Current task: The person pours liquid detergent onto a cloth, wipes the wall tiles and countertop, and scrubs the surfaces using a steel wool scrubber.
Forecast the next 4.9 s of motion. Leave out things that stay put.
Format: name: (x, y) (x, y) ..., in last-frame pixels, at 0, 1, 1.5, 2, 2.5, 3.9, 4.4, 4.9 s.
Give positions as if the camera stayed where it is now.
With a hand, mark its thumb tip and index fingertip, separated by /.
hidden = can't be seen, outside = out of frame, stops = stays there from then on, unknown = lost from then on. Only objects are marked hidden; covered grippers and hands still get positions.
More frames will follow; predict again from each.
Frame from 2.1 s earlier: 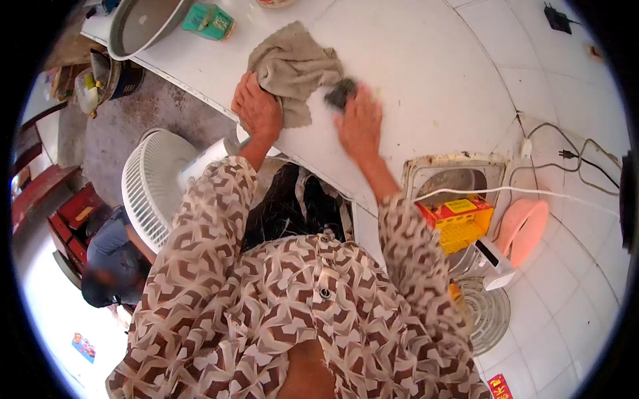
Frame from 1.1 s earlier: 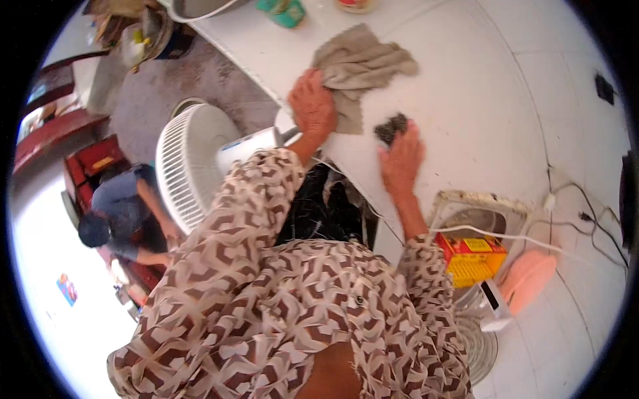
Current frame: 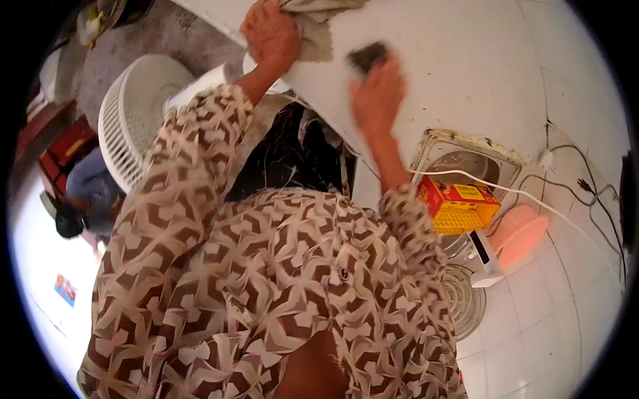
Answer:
grey-beige cleaning cloth: (316, 18) outside outside outside outside outside (425, 82) outside
steel wool scrubber: (367, 57) (361, 36) (428, 82) (480, 90) (417, 106) (397, 62) (435, 225) (424, 227)
left hand: (281, 20)/(273, 3) (297, 12)/outside (298, 11)/outside (300, 11)/outside (300, 12)/outside (318, 18)/outside (427, 117)/(442, 103) (368, 18)/outside
right hand: (362, 83)/(391, 68) (353, 53)/(384, 35) (417, 87)/(448, 93) (454, 87)/(473, 97) (391, 112)/(426, 113) (395, 84)/(404, 71) (429, 232)/(435, 223) (422, 235)/(428, 225)

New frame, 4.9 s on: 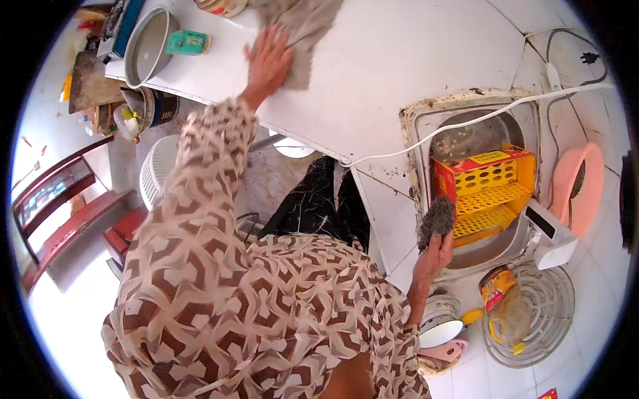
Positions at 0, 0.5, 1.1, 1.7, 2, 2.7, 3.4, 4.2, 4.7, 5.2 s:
grey-beige cleaning cloth: (298, 28) (342, 35) (275, 27) (266, 38) (264, 37) outside (451, 25) (439, 36) (445, 57) (374, 85)
steel wool scrubber: (437, 220) (422, 190) (329, 122) (327, 61) (325, 49) (407, 231) (415, 241) (420, 236) (421, 249) (428, 242)
left hand: (291, 54)/(289, 33) (363, 54)/(357, 29) (274, 54)/(260, 38) (267, 65)/(250, 51) (266, 66)/(250, 52) outside (456, 47)/(457, 25) (444, 56)/(450, 35) (413, 77)/(434, 62) (369, 133)/(380, 108)
right hand: (437, 231)/(443, 217) (424, 205)/(426, 192) (338, 137)/(340, 121) (332, 74)/(338, 60) (335, 67)/(334, 54) (405, 241)/(414, 226) (411, 249)/(421, 240) (417, 243)/(424, 235) (417, 255)/(424, 249) (427, 248)/(435, 241)

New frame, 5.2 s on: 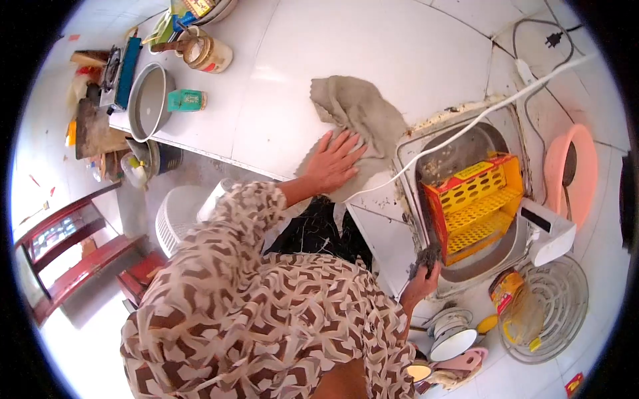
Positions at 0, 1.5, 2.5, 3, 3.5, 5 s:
grey-beige cleaning cloth: (356, 125) (482, 59) (476, 72) (456, 78) (459, 74) (346, 102)
steel wool scrubber: (426, 259) (418, 280) (432, 281) (438, 274) (430, 284) (371, 193)
left hand: (358, 170)/(364, 146) (489, 86)/(494, 73) (460, 102)/(471, 89) (455, 112)/(468, 103) (444, 100)/(457, 88) (335, 144)/(338, 120)
right hand: (425, 265)/(434, 258) (418, 285)/(418, 281) (429, 287)/(433, 282) (437, 280)/(440, 273) (428, 289)/(432, 282) (376, 209)/(380, 196)

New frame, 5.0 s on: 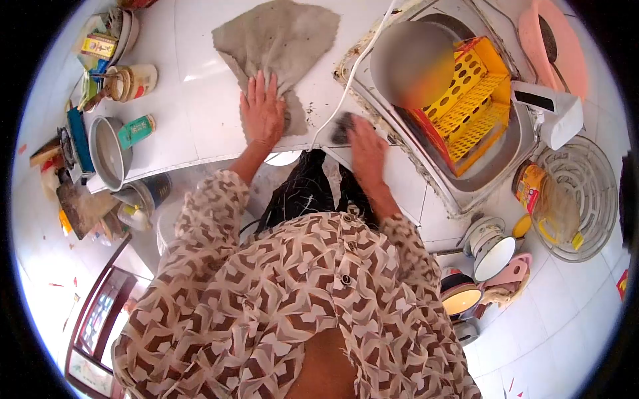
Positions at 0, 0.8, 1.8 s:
grey-beige cleaning cloth: (275, 52) (349, 86) (254, 42)
steel wool scrubber: (343, 129) (427, 189) (443, 200)
left hand: (283, 96)/(275, 73) (357, 119)/(362, 114) (245, 63)/(239, 43)
right hand: (355, 143)/(354, 128) (424, 196)/(435, 184) (438, 210)/(450, 200)

